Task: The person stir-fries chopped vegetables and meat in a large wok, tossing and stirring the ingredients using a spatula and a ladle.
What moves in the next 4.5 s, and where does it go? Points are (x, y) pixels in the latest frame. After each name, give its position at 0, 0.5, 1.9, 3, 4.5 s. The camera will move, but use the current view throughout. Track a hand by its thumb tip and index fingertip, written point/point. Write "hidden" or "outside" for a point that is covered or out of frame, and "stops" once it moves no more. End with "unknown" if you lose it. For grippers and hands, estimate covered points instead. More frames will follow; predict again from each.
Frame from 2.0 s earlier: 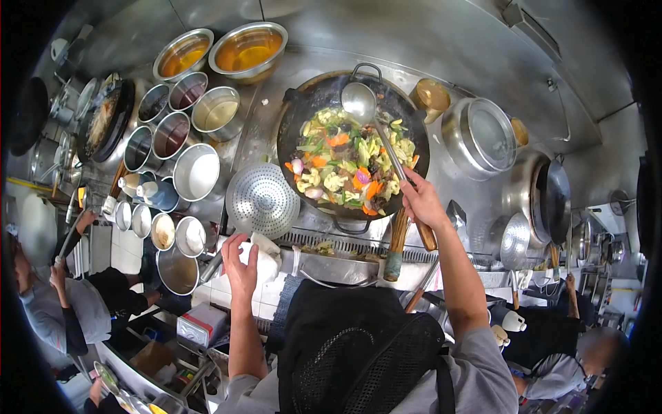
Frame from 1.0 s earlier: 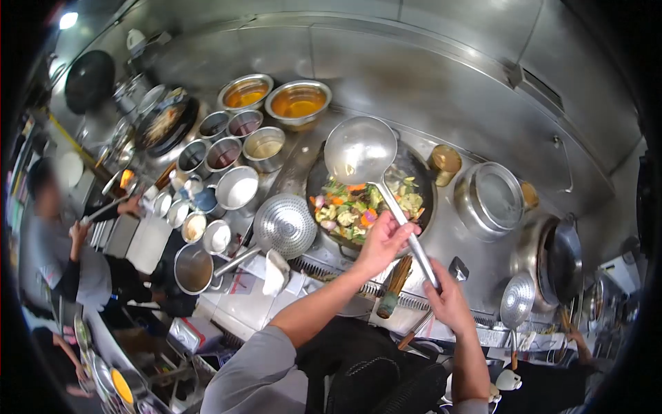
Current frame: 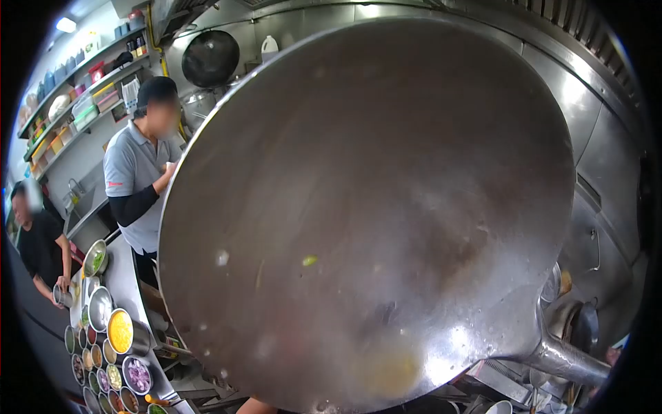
steel ladle with wooden handle: (414, 238) (380, 235) (502, 323) (547, 299) (525, 288)
left hand: (311, 341)/(306, 334) (297, 326)/(291, 318) (350, 322)/(348, 315) (479, 296)/(483, 290) (376, 286)/(369, 277)

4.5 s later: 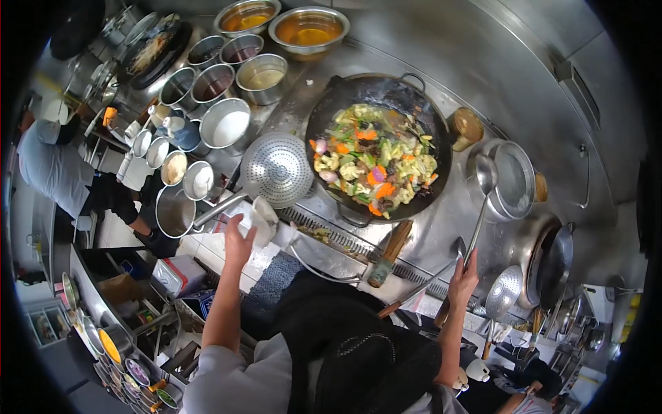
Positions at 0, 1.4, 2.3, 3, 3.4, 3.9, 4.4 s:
steel ladle with wooden handle: (479, 223) (351, 116) (292, 139) (367, 175) (425, 150) (412, 153) (407, 158)
white cloth: (262, 220) (262, 220) (262, 220) (262, 220) (262, 220) (264, 221) (274, 232)
left hand: (253, 228)/(242, 218) (233, 135)/(233, 123) (271, 81)/(264, 74) (301, 93)/(300, 88) (248, 181)/(240, 181) (260, 219)/(249, 200) (278, 229)/(272, 215)
right hand: (462, 262)/(476, 248) (343, 187)/(359, 163) (310, 183)/(309, 161) (387, 210)/(375, 197) (428, 176)/(429, 163) (424, 171)/(417, 175) (420, 198)/(420, 186)

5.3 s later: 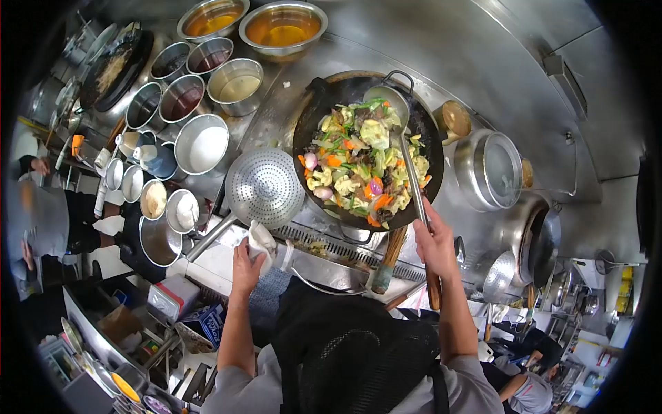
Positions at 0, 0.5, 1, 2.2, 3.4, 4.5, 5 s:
steel ladle with wooden handle: (410, 171) (443, 191) (380, 146) (415, 156) (403, 166) (444, 218) (433, 167)
white cloth: (261, 246) (259, 248) (259, 248) (259, 248) (294, 253) (351, 242) (350, 241)
left hand: (263, 256)/(248, 240) (202, 167)/(197, 159) (215, 153)/(214, 144) (243, 223)/(237, 208) (272, 236)/(303, 234) (352, 227)/(351, 218) (348, 227)/(348, 217)
right hand: (417, 224)/(422, 203) (443, 246)/(453, 227) (391, 216)/(397, 189) (417, 200)/(425, 181) (413, 196)/(417, 179) (469, 264)/(463, 242) (434, 195)/(441, 178)

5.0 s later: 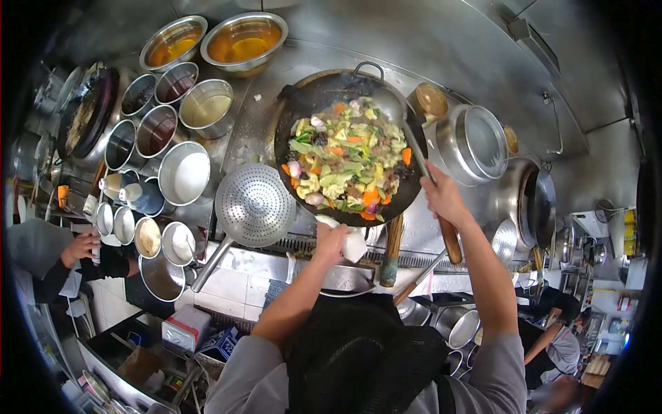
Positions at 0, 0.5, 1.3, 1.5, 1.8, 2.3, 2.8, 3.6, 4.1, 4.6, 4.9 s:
steel ladle with wooden handle: (418, 153) (393, 170) (435, 259) (400, 246) (396, 256) (399, 158) (400, 198) (422, 205) (418, 185) (365, 177) (415, 194)
large black wok with vegetables: (351, 148) (350, 147) (354, 162) (349, 167) (343, 151) (351, 149) stops
white cloth: (350, 241) (350, 240) (358, 260) (357, 262) (348, 249) stops
left hand: (345, 228)/(342, 218) (347, 228)/(342, 212) (352, 241)/(351, 242) (349, 247)/(346, 241) (343, 235)/(336, 228) (344, 228)/(341, 222) (346, 228)/(340, 218) (344, 231)/(340, 220) (343, 228)/(344, 226) (342, 226)/(341, 224) (343, 227)/(334, 220)
right hand: (424, 181)/(428, 162) (427, 216)/(421, 188) (473, 301)/(469, 278) (432, 290)/(425, 267) (417, 314)/(422, 292) (412, 180)/(418, 160) (423, 256)/(424, 229) (451, 249)/(440, 225) (427, 236)/(432, 210) (406, 217)/(391, 191) (464, 225)/(444, 211)

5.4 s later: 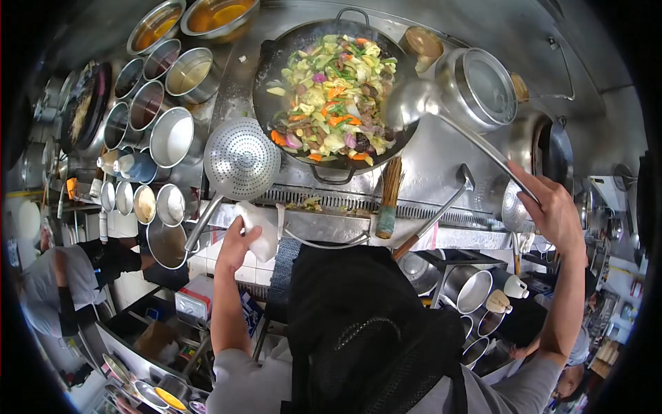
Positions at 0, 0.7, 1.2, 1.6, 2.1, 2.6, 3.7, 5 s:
steel ladle with wooden handle: (471, 137) (445, 160) (496, 157) (541, 154) (499, 128) (395, 91) (430, 111) (453, 166)
metal spatula with wooden handle: (437, 217) (437, 217) (449, 240) (490, 236) (259, 301) (236, 71) (272, 107) (261, 59)
left hand: (260, 229)/(255, 215) (394, 234)/(399, 222) (470, 228)/(472, 218) (496, 224)/(497, 220) (227, 228)/(268, 227) (235, 50)/(251, 66) (271, 72)/(277, 99) (288, 34)/(287, 61)
right hand: (525, 195)/(513, 162) (454, 210)/(461, 183) (497, 218)/(504, 191) (534, 231)/(537, 204) (499, 181)/(502, 153) (399, 122)/(404, 101) (434, 158)/(444, 133) (505, 217)/(494, 184)

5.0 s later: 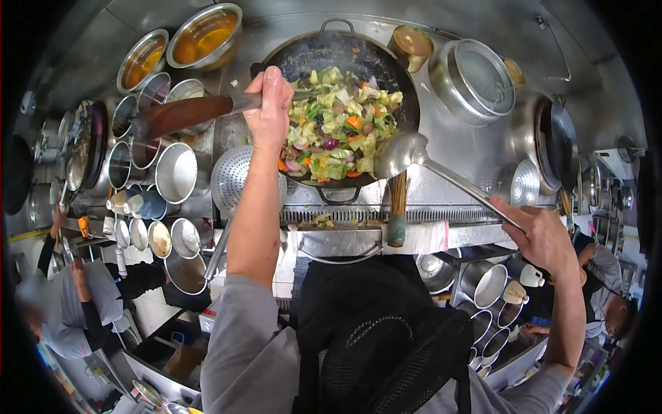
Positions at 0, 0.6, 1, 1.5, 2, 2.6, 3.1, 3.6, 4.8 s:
steel ladle with wooden handle: (455, 180) (404, 162) (433, 163) (407, 92) (386, 108) (400, 132) (473, 165) (396, 158) (387, 77)
metal spatula with wooden handle: (248, 101) (284, 161) (233, 234) (262, 185) (233, 135) (247, 138) (301, 138) (362, 176) (272, 179)
left hand: (272, 69)/(276, 97) (315, 106)/(312, 135) (223, 185)/(245, 193) (255, 154)/(268, 167) (235, 108)/(250, 123) (261, 90)/(275, 118) (328, 100)/(324, 125) (379, 126)/(361, 152) (263, 144)/(279, 160)
right hand: (509, 226)/(497, 195) (431, 206)/(426, 179) (469, 211)/(465, 181) (422, 123)/(421, 101) (396, 119)/(389, 120) (428, 182)/(424, 155) (518, 209)/(508, 180) (422, 199)/(418, 173) (405, 98)/(402, 83)

